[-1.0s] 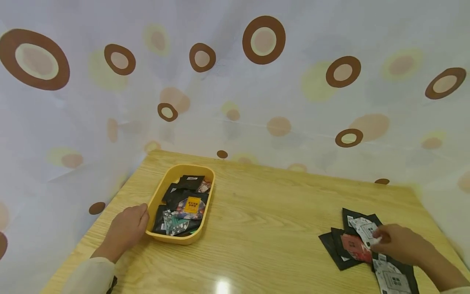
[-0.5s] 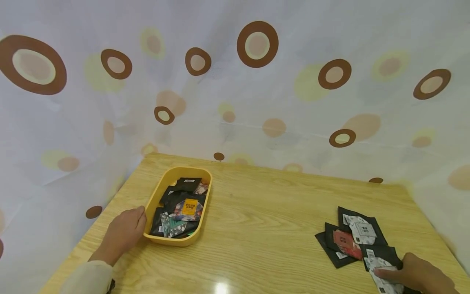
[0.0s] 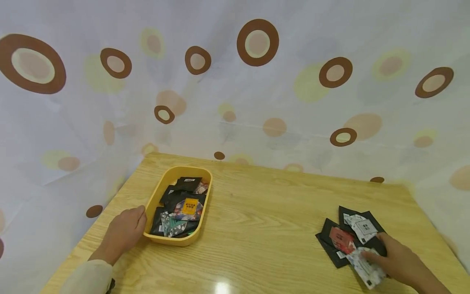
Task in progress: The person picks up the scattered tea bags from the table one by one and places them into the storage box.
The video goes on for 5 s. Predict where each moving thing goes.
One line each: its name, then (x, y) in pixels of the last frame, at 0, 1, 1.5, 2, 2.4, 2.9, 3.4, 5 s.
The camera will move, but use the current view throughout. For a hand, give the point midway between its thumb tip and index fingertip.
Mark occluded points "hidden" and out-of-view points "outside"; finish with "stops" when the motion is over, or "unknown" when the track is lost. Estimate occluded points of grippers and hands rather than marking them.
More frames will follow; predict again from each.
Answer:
black tea bag with white print: hidden (187, 195) (175, 197) stops
black tea bag with white print: (365, 227) (365, 227) (365, 227) (365, 227) (360, 227) (336, 202) (212, 200) (168, 221)

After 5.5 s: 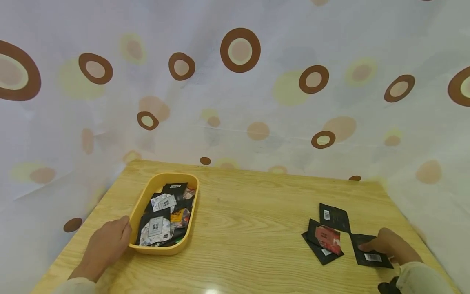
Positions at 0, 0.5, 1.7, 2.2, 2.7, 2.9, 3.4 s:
black tea bag with barcode: (334, 217) (334, 217) (334, 217) (334, 217) (320, 195) (261, 188) (185, 196)

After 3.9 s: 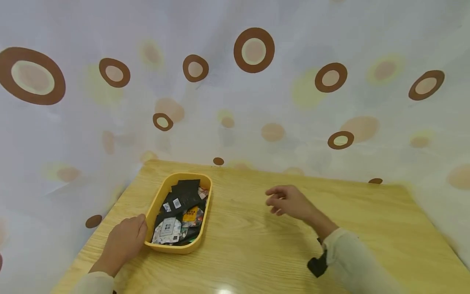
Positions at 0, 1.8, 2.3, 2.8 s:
right hand: (270, 196) (224, 209) unknown

